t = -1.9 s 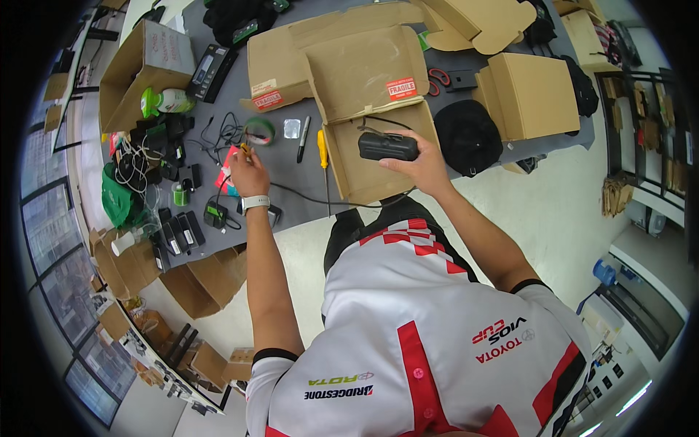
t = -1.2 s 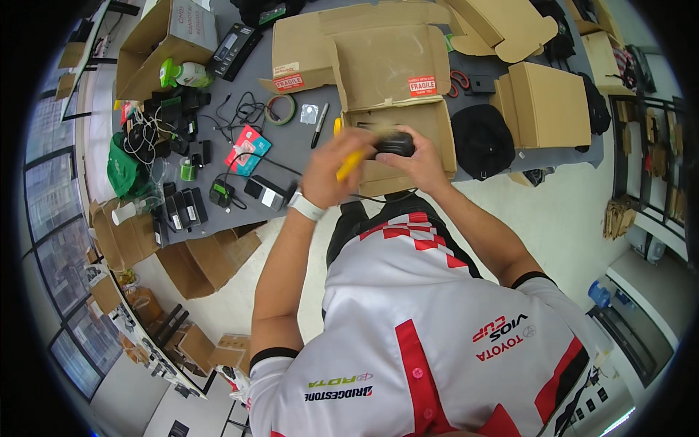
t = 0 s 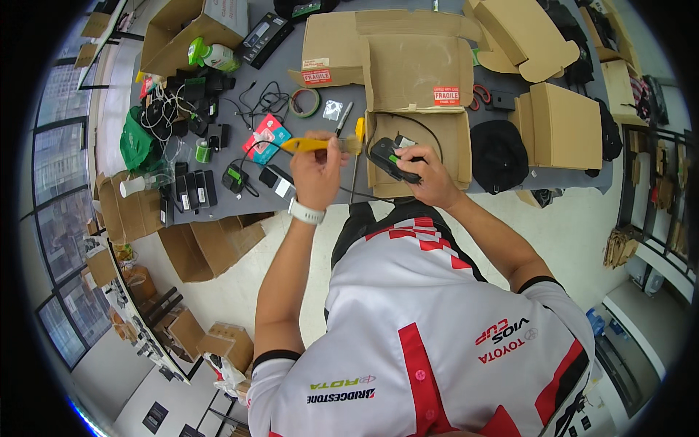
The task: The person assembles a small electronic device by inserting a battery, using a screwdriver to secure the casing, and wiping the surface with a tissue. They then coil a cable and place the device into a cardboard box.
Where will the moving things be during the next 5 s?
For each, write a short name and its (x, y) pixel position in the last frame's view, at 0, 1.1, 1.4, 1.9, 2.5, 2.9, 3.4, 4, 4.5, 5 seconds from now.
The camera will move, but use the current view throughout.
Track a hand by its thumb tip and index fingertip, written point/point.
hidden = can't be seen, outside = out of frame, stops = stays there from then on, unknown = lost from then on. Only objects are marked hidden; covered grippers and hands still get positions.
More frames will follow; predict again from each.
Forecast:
black electronic device with cable: (391, 161) (366, 153) (348, 157) (355, 169) (363, 172) (364, 171) (358, 155) (362, 150) (356, 168) (354, 174)
small white paper piece: (405, 142) (381, 142) (363, 152) (370, 167) (378, 174) hidden hidden hidden (406, 129) hidden
left hand: (335, 140)/(336, 141) (349, 135)/(370, 132) (330, 135)/(343, 128) (345, 144)/(361, 152) (355, 147)/(371, 157) (357, 150)/(360, 148) (364, 149)/(351, 144) (369, 144)/(353, 137) (342, 148)/(354, 141) (340, 154)/(353, 150)
right hand: (404, 173)/(397, 164) (365, 180)/(373, 162) (388, 162)/(385, 146) (393, 177)/(378, 169) (390, 176)/(387, 168) (380, 178)/(378, 170) (380, 177)/(379, 167) (384, 170)/(379, 156) (407, 128)/(403, 121) (406, 148)/(408, 159)

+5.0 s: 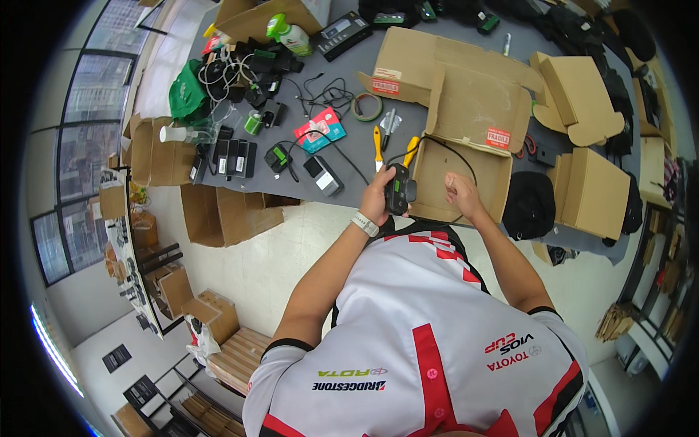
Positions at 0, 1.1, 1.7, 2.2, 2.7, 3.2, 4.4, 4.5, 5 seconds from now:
black electronic device with cable: (398, 190) (400, 205) (398, 198) (432, 183) (461, 188) (462, 192) (452, 188) stops
left hand: (391, 168)/(402, 168) (393, 187)/(401, 186) (378, 179)/(401, 181) (418, 185)/(408, 173) (457, 180)/(449, 181) (454, 178)/(447, 185) (448, 179)/(437, 185) stops
right hand: (450, 180)/(448, 190) (404, 132)/(403, 127) (405, 184)/(398, 160) (430, 199)/(425, 176) (462, 188)/(445, 171) (461, 185)/(442, 178) (449, 160)/(445, 169) (451, 160)/(446, 168) (455, 157)/(444, 165)

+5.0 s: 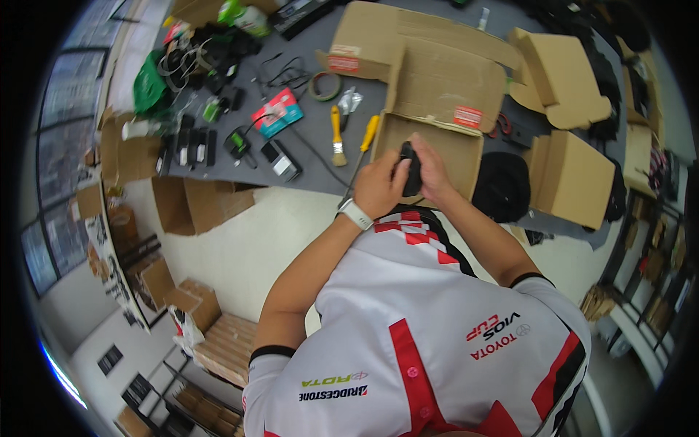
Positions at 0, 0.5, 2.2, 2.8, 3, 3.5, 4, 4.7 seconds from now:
black electronic device with cable: (411, 169) (418, 158) (407, 142) (394, 136) (381, 133) (396, 136) (405, 141) (447, 189)
black cap: (501, 186) (501, 186) (501, 186) (501, 186) (501, 186) (503, 187) (499, 197) (440, 243)
small white paper piece: hidden hidden (441, 166) (409, 198) (468, 220) hidden hidden hidden
left hand: (406, 162)/(395, 165) (408, 160)/(387, 150) (401, 151)/(395, 142) (380, 147)/(375, 143) (364, 142)/(367, 139) (376, 145)/(382, 139) (384, 148)/(391, 143) (428, 182)/(437, 175)
right hand: (417, 137)/(405, 146) (439, 128)/(420, 139) (418, 161)/(437, 153) (412, 207)/(415, 201) (472, 237)/(470, 233) (503, 172)/(511, 157) (512, 184)/(510, 174) (450, 216)/(474, 187)

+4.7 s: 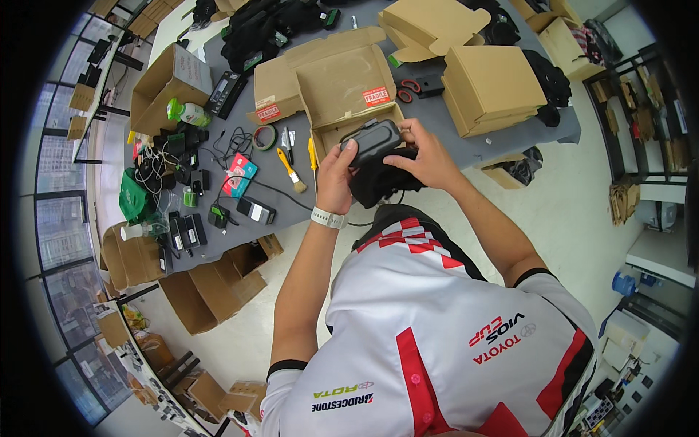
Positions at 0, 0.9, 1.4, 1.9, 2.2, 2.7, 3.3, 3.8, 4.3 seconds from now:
black electronic device with cable: (370, 142) (420, 114) (412, 111) (415, 113) (416, 115) (408, 116) (413, 116) (416, 114) (412, 127)
black cap: (382, 178) (414, 157) (408, 146) (407, 152) (407, 153) (414, 148) (414, 147) (427, 145) (420, 150)
left hand: (348, 143)/(359, 139) (343, 163)/(341, 163) (349, 176)/(344, 177) (351, 169)/(344, 170) (348, 168)/(345, 168) (393, 136)/(392, 130) (401, 134)/(391, 130) (407, 145)/(399, 141) (399, 154)/(389, 147)
right hand: (388, 161)/(392, 129) (424, 132)/(426, 101) (414, 125)/(419, 97) (417, 127)/(422, 100) (418, 130)/(423, 102) (411, 132)/(419, 104) (415, 135)/(423, 106) (428, 117)/(424, 104) (427, 140)/(425, 117)

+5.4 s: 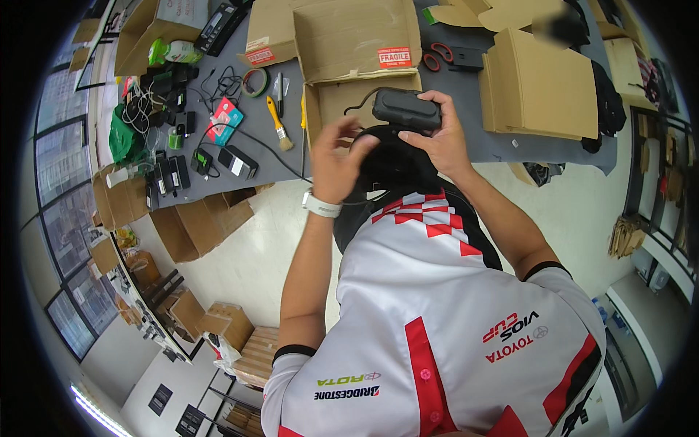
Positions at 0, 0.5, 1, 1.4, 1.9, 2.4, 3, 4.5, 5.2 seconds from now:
black electronic device with cable: (406, 110) (426, 105) (417, 94) (408, 91) (409, 96) (411, 96) (411, 94) stops
yellow-handled screwdriver: (304, 116) (306, 106) (225, 151) (316, 191) (321, 183) stops
black cap: (393, 162) (400, 154) (393, 145) (388, 142) (390, 145) (391, 144) (390, 141) (385, 137) (383, 137)
left hand: (371, 136)/(359, 122) (308, 108)/(299, 109) (230, 143)/(221, 143) (319, 188)/(306, 186) (326, 179)/(315, 179) (325, 177)/(315, 178) (319, 177)/(311, 179) stops
right hand: (402, 136)/(420, 97) (418, 127)/(438, 94) (409, 115)/(431, 84) (401, 113)/(422, 81) (403, 117)/(423, 87) (405, 117)/(425, 86) (403, 115)/(425, 86) (398, 110)/(422, 81) (396, 108)/(421, 81)

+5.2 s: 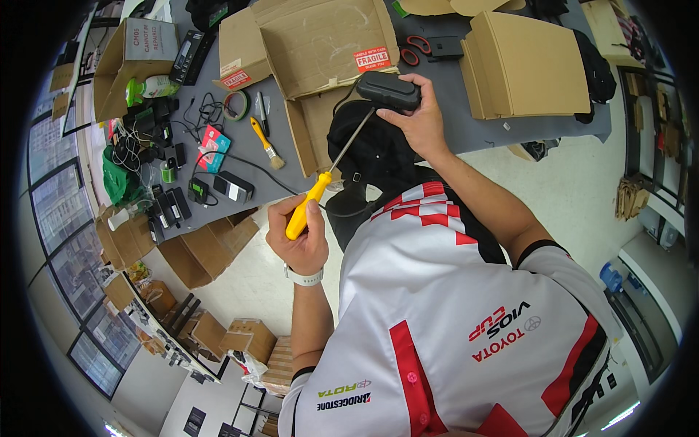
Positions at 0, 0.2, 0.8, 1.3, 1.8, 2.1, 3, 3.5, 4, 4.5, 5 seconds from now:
black electronic device with cable: (389, 92) (389, 92) (389, 90) (390, 91) (389, 92) (390, 92) (371, 129) (375, 141) (369, 146) (368, 135) (363, 121)
yellow-handled screwdriver: (311, 201) (311, 202) (330, 199) (330, 197) (329, 202) (333, 195) (333, 160) (331, 194) (330, 188) (331, 171) (319, 176)
black cap: (371, 143) (371, 143) (373, 141) (377, 141) (379, 140) (380, 140) (382, 173) (380, 190) (377, 191) (378, 183) (369, 172)
left hand: (312, 200)/(302, 200) (312, 200)/(302, 200) (330, 203)/(319, 194) (331, 204)/(326, 195) (336, 204)/(331, 192) (332, 200)/(327, 189) (357, 153)/(339, 149) (358, 174)/(340, 170) (355, 171)/(338, 168) (357, 160)/(342, 161) (342, 167)/(313, 155)
right hand: (380, 112)/(401, 80) (379, 112)/(401, 80) (382, 111)/(401, 79) (385, 111)/(404, 80) (385, 112)/(402, 82) (387, 112)/(404, 83) (372, 151)/(383, 114) (389, 164)/(393, 124) (378, 173)/(386, 131) (369, 159)/(378, 121) (363, 146)/(373, 105)

